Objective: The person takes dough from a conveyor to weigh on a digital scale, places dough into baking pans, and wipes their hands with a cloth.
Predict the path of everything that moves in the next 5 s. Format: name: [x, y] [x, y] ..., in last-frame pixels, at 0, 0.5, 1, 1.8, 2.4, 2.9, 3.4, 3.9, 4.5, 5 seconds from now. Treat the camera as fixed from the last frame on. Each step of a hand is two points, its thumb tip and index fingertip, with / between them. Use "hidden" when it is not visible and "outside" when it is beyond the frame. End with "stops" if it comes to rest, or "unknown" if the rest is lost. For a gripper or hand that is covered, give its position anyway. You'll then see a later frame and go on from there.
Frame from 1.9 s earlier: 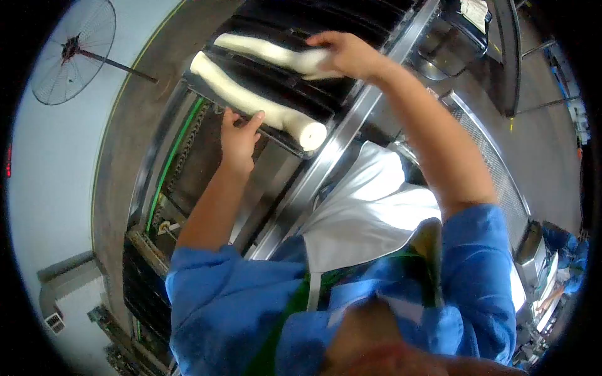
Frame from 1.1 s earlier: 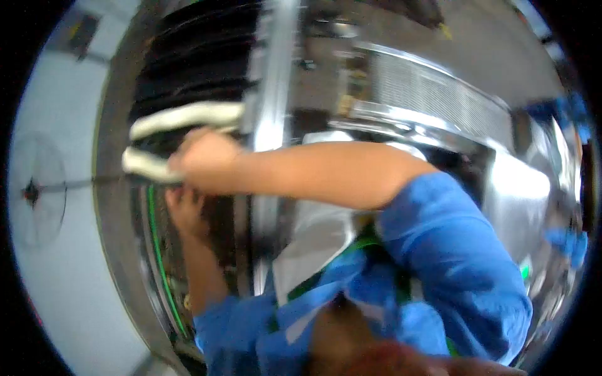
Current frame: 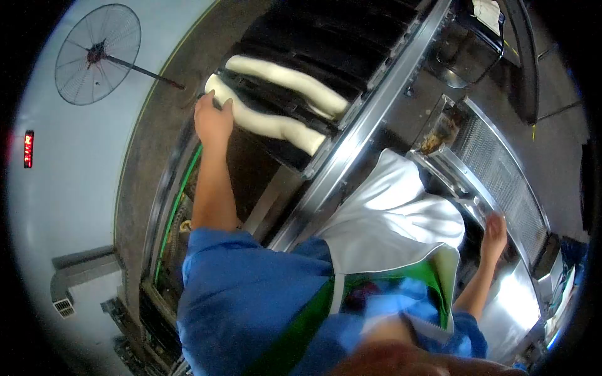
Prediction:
rolled dough log: [263, 122] [239, 159] [260, 108] stops
twisted dough log: hidden hidden hidden outside outside outside outside hidden [294, 23] [306, 40]
left hand: [229, 101]/[208, 93] [211, 121]/[208, 120] unknown
right hand: [489, 222]/[493, 214] [486, 227]/[490, 220] [483, 229]/[489, 220] [482, 359]/[487, 360] outside outside unknown

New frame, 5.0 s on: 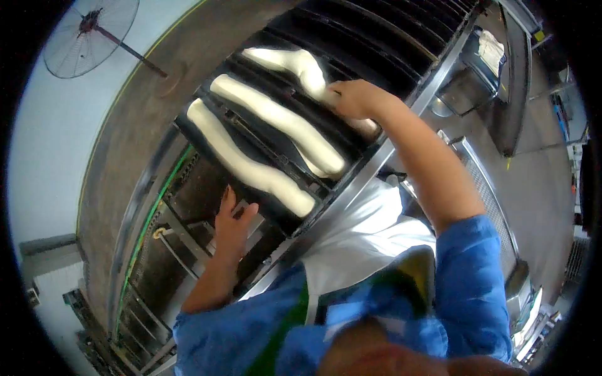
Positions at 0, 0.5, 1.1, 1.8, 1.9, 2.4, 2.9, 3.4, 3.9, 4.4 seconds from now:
twisted dough log: [310, 77] [293, 64] [279, 70] [303, 96] stops
rolled dough log: hidden hidden hidden [515, 275] [515, 275] [515, 275] [513, 273] [510, 279] [503, 271] [500, 260]
left hand: [254, 206]/[231, 188] [250, 210]/[227, 190] [247, 215]/[227, 192] [212, 216]/[206, 202] [216, 219]/[211, 202] [228, 214]/[217, 196] [318, 235]/[306, 218] [402, 218]/[397, 197] [424, 217]/[419, 194] [364, 188]/[351, 167]
right hand: [329, 105]/[329, 86] [300, 76]/[299, 53] [294, 78]/[295, 71] [379, 160]/[377, 141] [440, 191]/[444, 176] [490, 272]/[498, 268] [507, 256]/[512, 253] [495, 251]/[497, 248] [490, 235]/[492, 232] [480, 232]/[485, 227]

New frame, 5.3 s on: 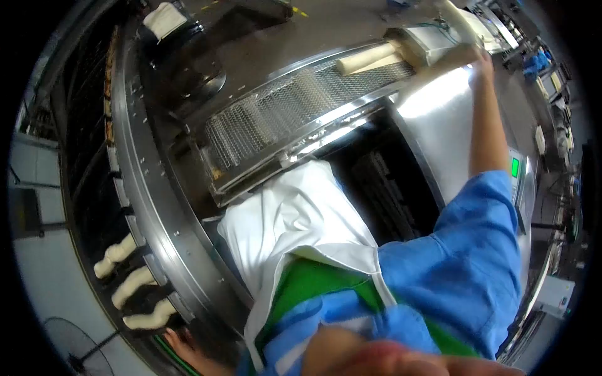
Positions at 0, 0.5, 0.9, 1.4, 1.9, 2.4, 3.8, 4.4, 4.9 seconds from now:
rolled dough log: [150, 319] [150, 319] [150, 319] [150, 319] [150, 319] outside [141, 326] [71, 319] [486, 81]
rolled dough log with loose flap: [133, 284] [133, 284] [133, 284] [133, 284] [133, 284] hidden [214, 327] [141, 321] hidden
twisted dough log: [115, 254] [115, 254] [115, 254] [121, 265] [140, 319] [99, 319] hidden [442, 116] hidden
rolled dough log: [466, 38] [463, 84] [458, 112] [458, 112] [458, 112] [458, 112] [458, 112] [458, 112] hidden
rolled dough log: [369, 59] [369, 59] [369, 59] [369, 59] [369, 59] [369, 59] [245, 46] [498, 121] [494, 145]
left hand: [166, 331]/[164, 330] [174, 339]/[171, 338] [175, 336]/[172, 337] [179, 336]/[174, 337] [202, 358]/[192, 356] [205, 366]/[180, 369] [215, 359]/[204, 349] unknown
right hand: [471, 46]/[472, 43] [417, 86]/[419, 71] [139, 267]/[125, 268] [131, 260]/[134, 250] [169, 341]/[166, 326] [86, 330]/[82, 308] [217, 19]/[217, 3] [512, 130]/[527, 128] [443, 66]/[451, 52]

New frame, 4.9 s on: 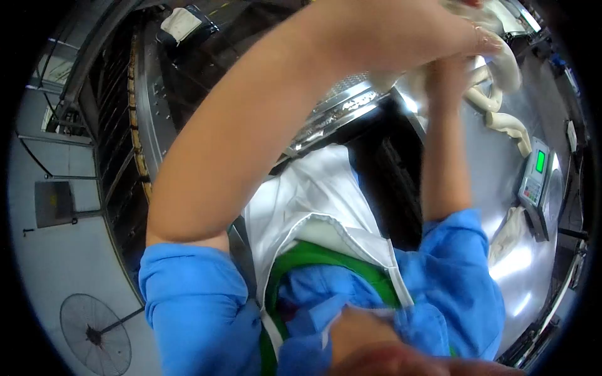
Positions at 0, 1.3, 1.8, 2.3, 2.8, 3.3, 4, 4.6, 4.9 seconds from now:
rolled dough log: hidden [503, 86] [500, 103] [517, 99] [516, 109] stops
off-white cloth: [508, 235] [508, 235] [508, 235] [508, 235] [506, 237] [474, 166] [272, 108] [275, 111] [328, 129]
left hand: [474, 34]/outside [373, 150]/[390, 122] [334, 141]/[338, 115] [237, 199]/[222, 176] [248, 155]/[236, 131] [316, 167]/[311, 128] [280, 126]/[272, 102] [261, 153]/[284, 107] [324, 151]/[314, 117]
right hand: [424, 40]/[437, 24] [516, 98]/[519, 96] [458, 105]/[470, 88] [494, 100]/[501, 88] [502, 232]/[511, 230] [501, 166]/[490, 154] [304, 138]/[276, 115] [319, 170]/[299, 134] [302, 148]/[296, 132]

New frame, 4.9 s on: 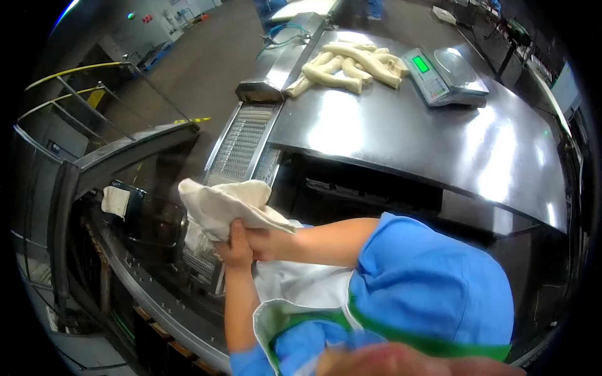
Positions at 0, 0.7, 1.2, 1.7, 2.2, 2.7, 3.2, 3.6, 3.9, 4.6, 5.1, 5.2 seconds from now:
off-white cloth: [228, 209] [244, 177] [254, 185] [248, 192] [240, 207] [240, 231] [229, 213] [217, 219] [222, 213] [224, 220] [248, 197] [245, 197]
left hand: [234, 223]/[219, 208] [289, 200]/[251, 181] [242, 193]/[242, 188] [244, 211]/[243, 205] [238, 218]/[233, 210] [237, 219]/[235, 210] [230, 212]/[221, 203] [228, 224]/[212, 215] [238, 220]/[223, 207] [210, 213]/[220, 196] [282, 242]/[259, 201] [280, 241]/[256, 200]
right hand: [224, 232]/[218, 226] [240, 191]/[236, 182] [243, 193]/[229, 197] [243, 207]/[242, 196] [242, 221]/[239, 208] [226, 214]/[217, 210] [230, 218]/[229, 199] [228, 221]/[220, 218] [232, 225]/[229, 202] [273, 139]/[230, 155] [255, 158]/[225, 180] [252, 161]/[223, 183]

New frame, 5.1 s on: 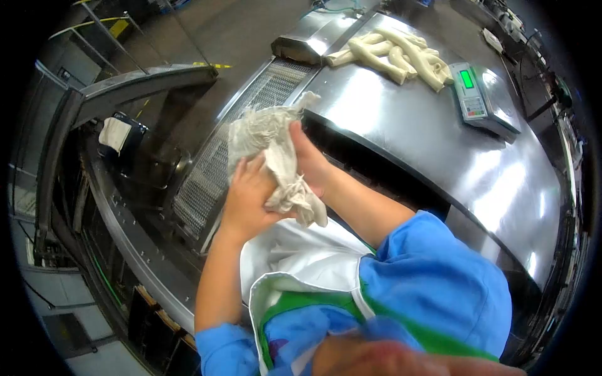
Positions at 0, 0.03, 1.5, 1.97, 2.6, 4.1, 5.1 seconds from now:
off-white cloth: [275, 160] [271, 159] [264, 176] [258, 200] [257, 177] [431, 138] [428, 139]
left hand: [298, 218]/[283, 167] [296, 217]/[279, 165] [250, 163]/[252, 153] [274, 183]/[266, 167] [264, 180]/[255, 168] [196, 243]/[174, 228] [166, 273]/[155, 264]
right hand: [293, 118]/[251, 134] [289, 121]/[248, 137] [252, 168]/[253, 147] [256, 186]/[252, 158] [259, 210]/[253, 162] [433, 146]/[439, 133] [431, 155]/[433, 149]

